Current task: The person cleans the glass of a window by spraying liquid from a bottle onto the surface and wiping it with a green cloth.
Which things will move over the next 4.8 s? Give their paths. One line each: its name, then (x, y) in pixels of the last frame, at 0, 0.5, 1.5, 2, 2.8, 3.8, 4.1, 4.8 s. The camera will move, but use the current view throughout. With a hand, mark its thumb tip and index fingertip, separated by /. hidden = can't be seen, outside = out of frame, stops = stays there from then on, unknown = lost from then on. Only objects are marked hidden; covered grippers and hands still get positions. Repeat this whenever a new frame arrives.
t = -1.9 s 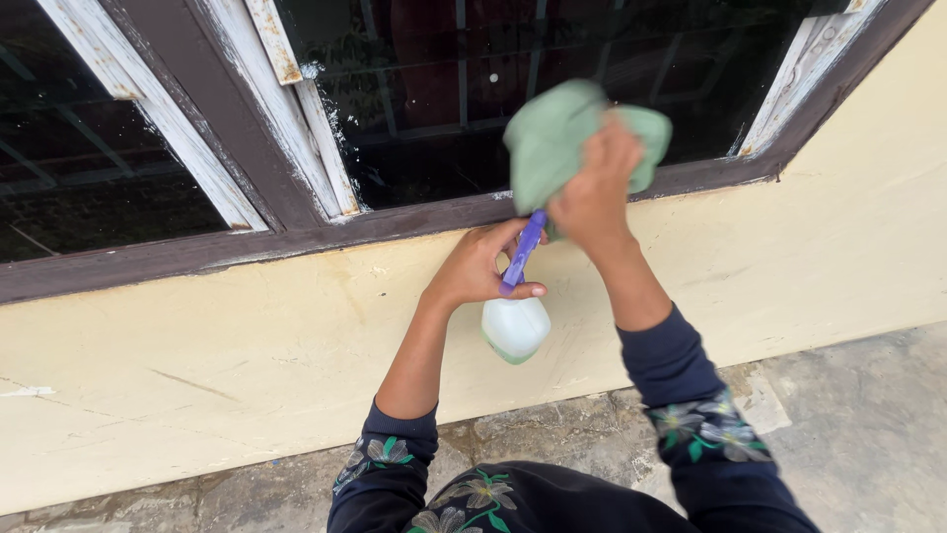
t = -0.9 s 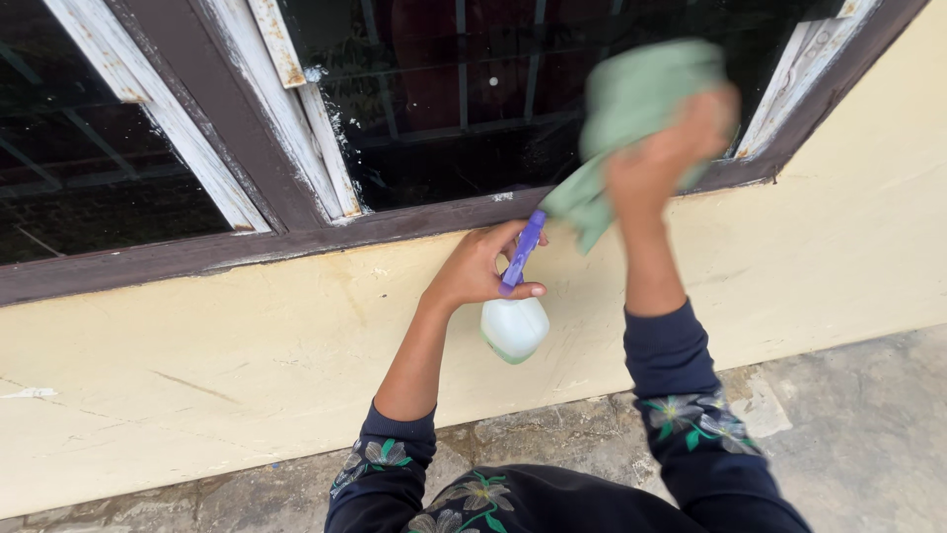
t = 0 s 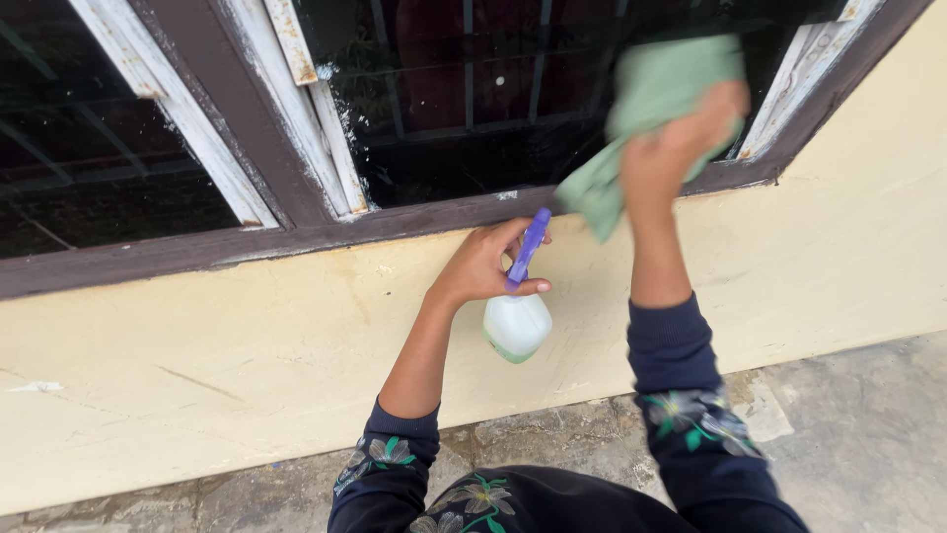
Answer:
white spray bottle with purple trigger: (518, 303) (518, 303) (519, 304) (511, 305) (410, 339) (405, 345) (413, 345) (492, 311)
green cloth: (661, 118) (701, 131) (557, 152) (570, 140) (544, 114) (387, 158) (587, 131) (656, 135)
left hand: (548, 293)/(543, 233) (549, 293)/(546, 231) (549, 291)/(546, 233) (539, 292)/(531, 236) (426, 308)/(413, 253) (421, 309)/(408, 256) (432, 309)/(426, 256) (525, 284)/(526, 232)
right hand: (638, 134)/(683, 89) (661, 144)/(697, 122) (572, 175)/(581, 138) (577, 157)/(594, 109) (503, 120)/(542, 98) (387, 193)/(400, 180) (538, 119)/(589, 85) (637, 135)/(669, 89)

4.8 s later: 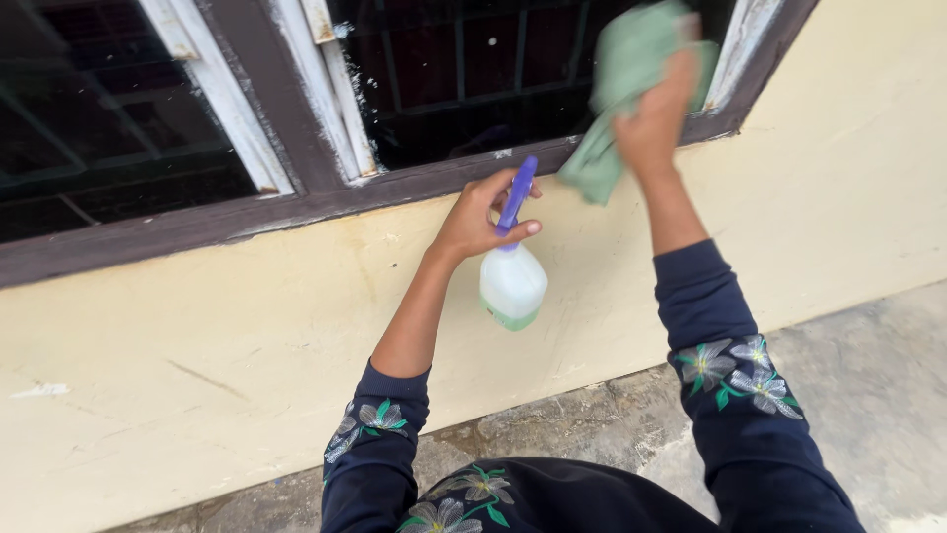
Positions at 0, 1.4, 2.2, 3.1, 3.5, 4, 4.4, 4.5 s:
white spray bottle with purple trigger: (512, 259) (539, 244) (531, 246) stops
green cloth: (644, 89) (691, 79) (659, 79) (603, 130) (632, 110) (610, 119) (638, 104) (626, 105)
left hand: (542, 229)/(537, 182) (571, 223)/(572, 175) stops
right hand: (626, 91)/(652, 44) (669, 76)/(698, 41) (629, 68)/(665, 24) (606, 142)/(621, 129) (616, 134)/(626, 133) (607, 134)/(622, 139) (621, 127)/(631, 125) (619, 129)/(629, 126)

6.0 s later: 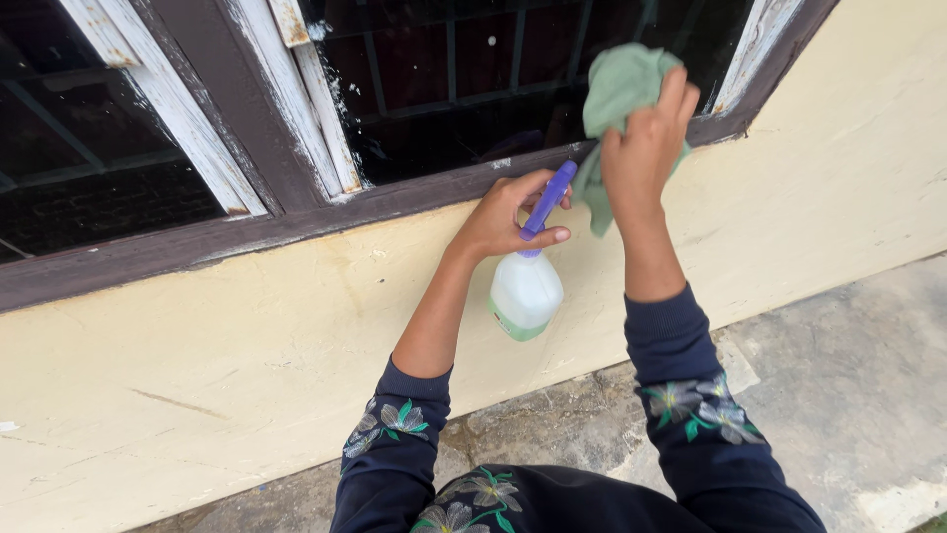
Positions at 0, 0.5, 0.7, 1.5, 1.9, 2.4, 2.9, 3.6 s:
white spray bottle with purple trigger: (528, 266) (528, 267) (526, 267) (523, 266) (489, 290) (412, 341) (418, 355) (447, 362)
green cloth: (629, 118) (604, 122) (673, 84) (673, 67) (562, 82) (374, 140) (510, 127) (622, 111)
left hand: (570, 238)/(570, 189) (570, 237)/(571, 189) (567, 237)/(570, 188) (567, 237)/(567, 189) (513, 259)/(505, 210) (422, 302)/(410, 253) (431, 316)/(420, 270) (467, 328)/(460, 279)
right hand: (619, 135)/(631, 140) (607, 147)/(619, 132) (649, 81)/(684, 49) (674, 33)/outside (532, 73)/(565, 51) (365, 181)/(388, 161) (486, 146)/(529, 112) (603, 115)/(664, 107)

